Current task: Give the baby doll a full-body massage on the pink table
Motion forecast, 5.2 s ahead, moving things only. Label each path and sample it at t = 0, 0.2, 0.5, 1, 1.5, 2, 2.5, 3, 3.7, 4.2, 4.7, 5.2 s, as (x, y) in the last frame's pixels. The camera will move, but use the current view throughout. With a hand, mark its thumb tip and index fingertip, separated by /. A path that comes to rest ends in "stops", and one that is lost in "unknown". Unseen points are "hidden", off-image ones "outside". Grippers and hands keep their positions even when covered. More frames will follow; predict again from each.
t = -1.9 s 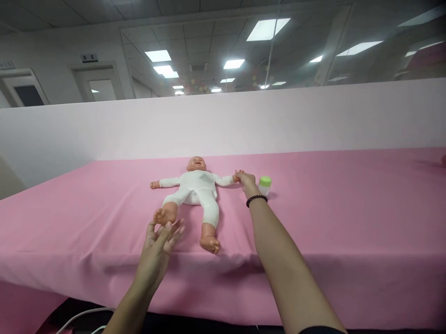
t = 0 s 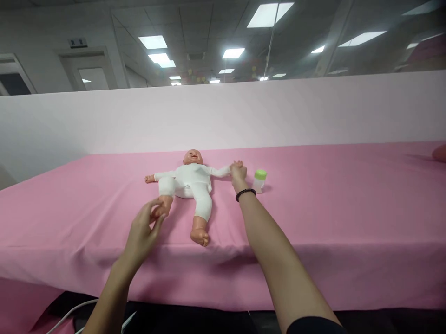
left hand: (165, 213)/(165, 202) (163, 208)/(163, 197) (178, 188)/(184, 186) (161, 210)/(162, 207) (170, 205)/(172, 198) (169, 201)/(172, 194) (160, 221)/(162, 220) (172, 196)/(180, 195) (160, 201)/(165, 200) (176, 196)/(181, 200) (170, 229)/(168, 232) (186, 232)/(176, 227)

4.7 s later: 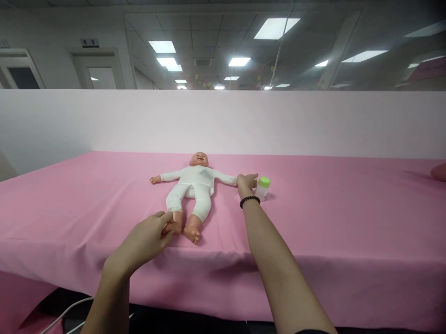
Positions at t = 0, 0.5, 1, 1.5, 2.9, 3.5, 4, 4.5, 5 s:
left hand: (172, 231)/(170, 234) (188, 235)/(178, 229) (188, 231)/(184, 209) (166, 199)/(171, 189) (187, 171)/(190, 166) (175, 165)/(175, 160) (172, 168)/(166, 162) (183, 173)/(185, 168) (165, 168)/(161, 167)
right hand: (240, 178)/(255, 174) (217, 183)/(226, 177) (218, 183)/(226, 176) (217, 183)/(226, 176) (195, 195)/(197, 185) (199, 199)/(204, 189) (206, 214)/(204, 200) (199, 206)/(196, 191) (193, 217)/(189, 206)

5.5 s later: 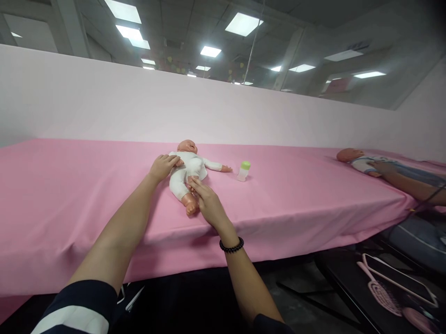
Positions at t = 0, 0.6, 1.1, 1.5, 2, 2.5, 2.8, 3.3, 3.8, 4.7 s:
left hand: (175, 163)/(179, 162) (154, 153)/(147, 149) (175, 161)/(179, 156) (152, 154)/(147, 149) (180, 164)/(184, 163) (156, 153)/(151, 149) (166, 155)/(165, 151) (170, 158)/(170, 154) (153, 156)/(147, 152) (149, 162)/(140, 156)
right hand: (198, 192)/(185, 181) (208, 187)/(199, 178) (204, 189)/(193, 179) (218, 185)/(210, 180) (203, 188)/(190, 184) (214, 185)/(207, 182) (206, 187)/(195, 181) (211, 186)/(202, 181) (211, 184)/(204, 179) (214, 189)/(208, 187)

